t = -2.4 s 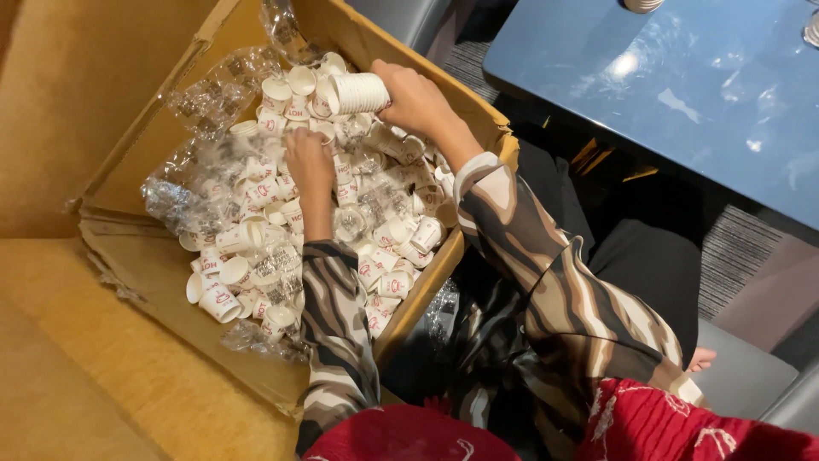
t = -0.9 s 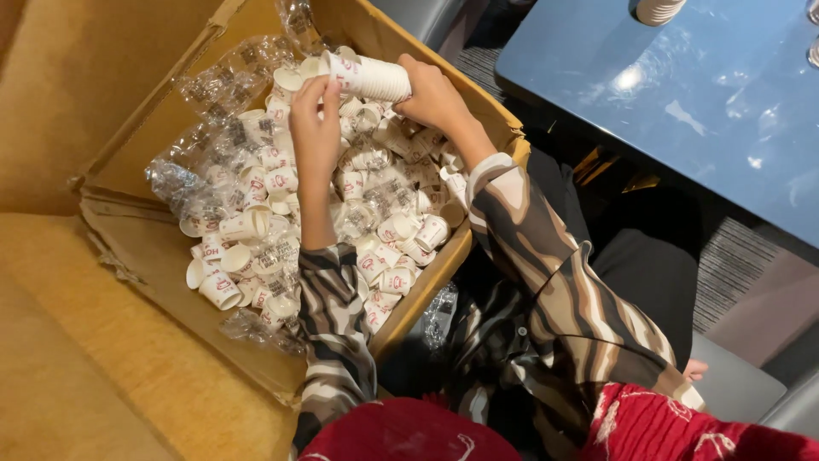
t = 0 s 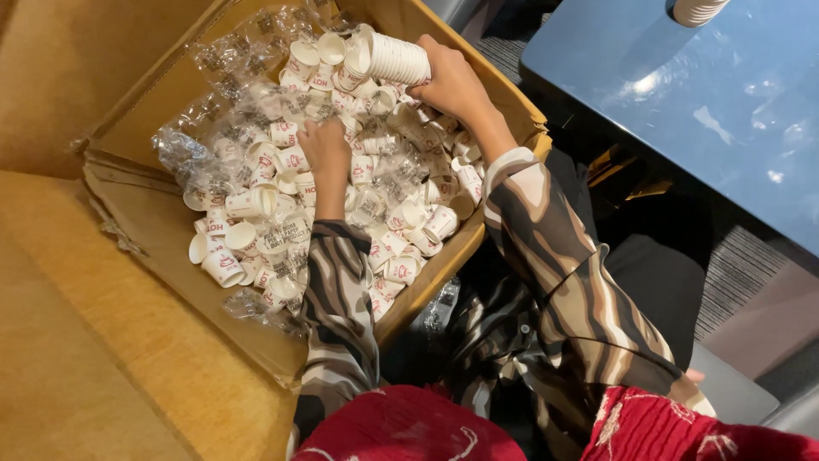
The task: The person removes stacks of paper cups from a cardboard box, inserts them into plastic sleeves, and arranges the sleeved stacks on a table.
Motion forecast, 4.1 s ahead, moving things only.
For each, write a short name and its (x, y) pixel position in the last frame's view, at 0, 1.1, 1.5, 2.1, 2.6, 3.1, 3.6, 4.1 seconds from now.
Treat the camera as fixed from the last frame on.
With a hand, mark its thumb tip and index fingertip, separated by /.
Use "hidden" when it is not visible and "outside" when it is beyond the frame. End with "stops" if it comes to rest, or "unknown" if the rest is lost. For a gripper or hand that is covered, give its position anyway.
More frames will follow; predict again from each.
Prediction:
white paper cup with red print: hidden (310, 68) (334, 54) (360, 57) hidden hidden hidden hidden
white paper cup with red print: hidden hidden hidden hidden (344, 106) (355, 59) hidden hidden
left hand: (336, 137)/(339, 136) (286, 77)/(276, 48) (320, 69)/(317, 44) (357, 70)/(355, 59) (362, 122)/(347, 111) (337, 67)/(329, 52) (359, 130)/(365, 120) (306, 60)/(317, 62)

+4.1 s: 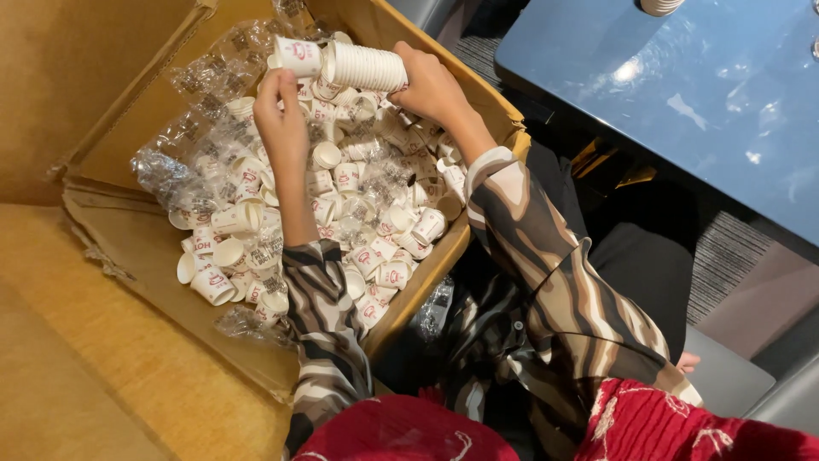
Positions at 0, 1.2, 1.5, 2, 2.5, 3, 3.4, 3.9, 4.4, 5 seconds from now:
stack of white paper cups: (369, 68) (372, 72) (372, 70) (370, 77) (370, 77) (366, 72) (368, 71) (364, 93) (369, 78) (371, 79)
white paper cup with red print: hidden (278, 114) (285, 80) (310, 57) hidden hidden hidden hidden hidden hidden
white paper cup with red print: hidden hidden hidden (355, 154) (355, 154) (351, 152) (339, 138) (318, 93) hidden hidden
white paper cup with red print: hidden hidden hidden hidden hidden hidden hidden hidden (289, 158) (300, 114)
left hand: (286, 72)/(298, 72) (312, 143)/(312, 144) (272, 94)/(272, 93) (297, 71)/(295, 67) (328, 87)/(332, 79) (347, 178)/(341, 152) (327, 127)/(316, 125) (298, 90)/(301, 72) (325, 147)/(318, 152) (279, 109)/(274, 110)
right hand: (390, 93)/(394, 63) (392, 97)/(395, 65) (391, 95)/(394, 62) (388, 102)/(391, 70) (383, 105)/(386, 70) (388, 98)/(392, 65) (389, 101)/(392, 67) (388, 112)/(385, 80) (393, 98)/(394, 66) (395, 100)/(396, 68)

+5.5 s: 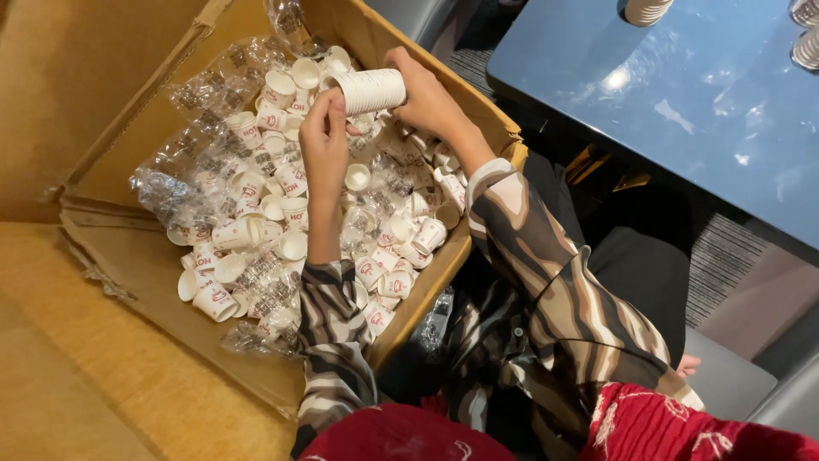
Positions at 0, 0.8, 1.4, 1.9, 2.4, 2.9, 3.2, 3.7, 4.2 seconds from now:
stack of white paper cups: (372, 90) (532, 68) (707, 32) (696, 31) (688, 32) (675, 34) (682, 43) (673, 39) (691, 33)
white paper cup with red print: hidden hidden hidden hidden hidden hidden hidden (532, 90) (705, 68)
left hand: (338, 97)/(350, 92) (489, 149)/(486, 129) (523, 185)/(534, 152) (527, 188)/(539, 165) (521, 187)/(534, 168) (364, 173)/(356, 157) (342, 164)/(335, 161) (503, 110)/(495, 104) (668, 74)/(667, 73)
right hand: (390, 108)/(386, 67) (518, 84)/(601, 8) (665, 54)/(767, 8) (666, 35)/(716, 2) (670, 31)/(713, 3) (655, 65)/(687, 38) (655, 63)/(694, 43) (664, 55)/(704, 16) (677, 68)/(734, 22)

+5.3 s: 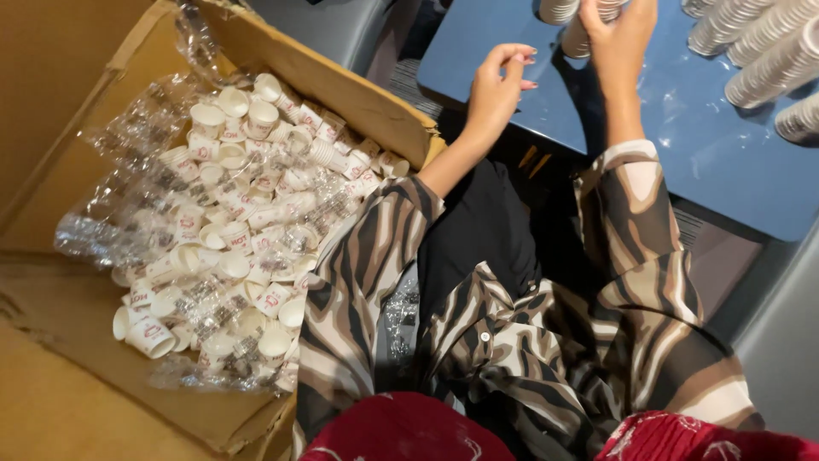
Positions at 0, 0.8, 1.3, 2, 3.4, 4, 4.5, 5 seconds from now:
stack of white paper cups: hidden (601, 54) (615, 39) (615, 39) (615, 39) (615, 39) (592, 75) (544, 123)
clear plastic sleeve: (297, 237) (297, 237) (338, 145) (668, 151) outside (616, 21) (597, 89) (548, 116)
white paper cup with red print: hidden (621, 23) (636, 7) hidden hidden hidden hidden hidden
left hand: (520, 52)/(532, 49) (276, 159)/(274, 151) (332, 132)/(329, 133) (604, 52)/(620, 58) (587, 24)/(585, 37) (558, 66)/(554, 71) (552, 57)/(554, 61) (554, 38)/(561, 46)

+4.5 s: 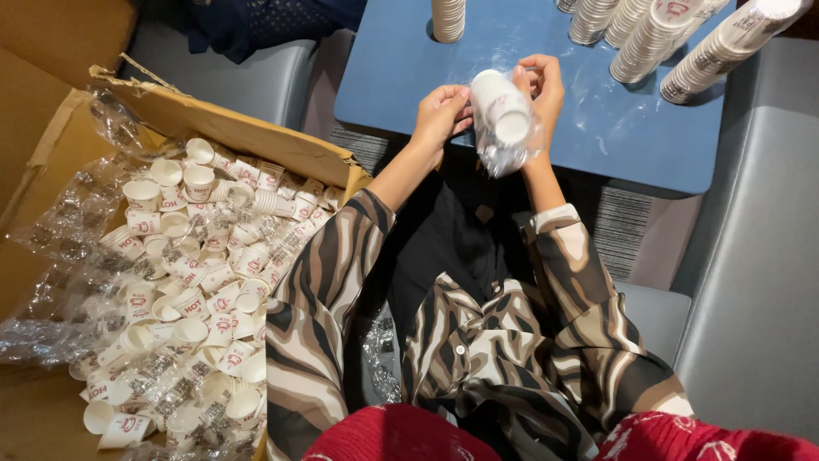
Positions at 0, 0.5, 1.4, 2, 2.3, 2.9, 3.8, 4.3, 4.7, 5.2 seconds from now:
stack of white paper cups: (500, 108) (468, 158) (535, 158) (488, 113) (483, 121) (495, 114) (493, 103) (491, 102) (546, 99) (633, 82)
clear plastic sleeve: (504, 123) (466, 156) (533, 148) (489, 90) (485, 98) (499, 99) (493, 103) (494, 103) (556, 99) (638, 77)
left hand: (467, 90)/(470, 94) (462, 76)/(472, 81) (529, 113)/(536, 73) (494, 78)/(488, 77) (490, 84)/(483, 85) (496, 103)/(480, 69) (494, 98)/(489, 82) (453, 68)/(442, 91) (480, 100)/(495, 109) (476, 123)/(493, 122)
right hand: (518, 73)/(521, 65) (501, 67)/(506, 66) (526, 64)/(536, 59) (498, 105)/(527, 49) (482, 106)/(489, 74) (516, 79)/(526, 71) (503, 82)/(501, 72) (507, 131)/(542, 80) (531, 115)/(566, 73) (586, 108)/(642, 78)

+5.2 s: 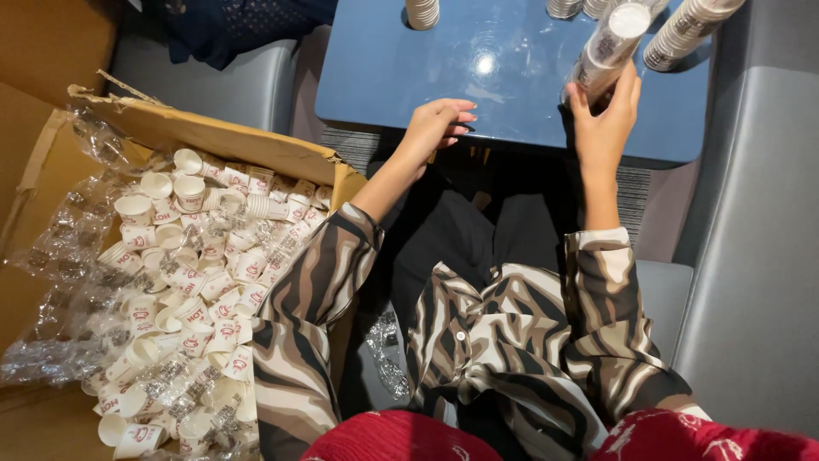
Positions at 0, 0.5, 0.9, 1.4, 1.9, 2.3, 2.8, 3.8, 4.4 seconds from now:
stack of white paper cups: (607, 54) (605, 35) (581, 22) stops
clear plastic sleeve: (610, 49) (607, 31) (583, 17) stops
white paper cup with red print: hidden hidden hidden hidden hidden hidden (215, 213) (225, 185) (264, 172)
left hand: (456, 110)/(474, 108) (437, 102)/(453, 93) (430, 110)/(444, 99) (458, 139)/(470, 125) (492, 270)/(493, 243) (427, 227)/(427, 186) (243, 216)/(243, 214) (202, 165)/(221, 170) (285, 216)/(284, 212)
right hand: (565, 85)/(620, 49) (585, 77)/(596, 84) (591, 83)/(593, 68) (578, 88)/(577, 65) (585, 102)/(579, 88) (584, 101)/(575, 88) (520, 92)/(506, 83) (214, 217)/(191, 158) (238, 183)/(250, 163)

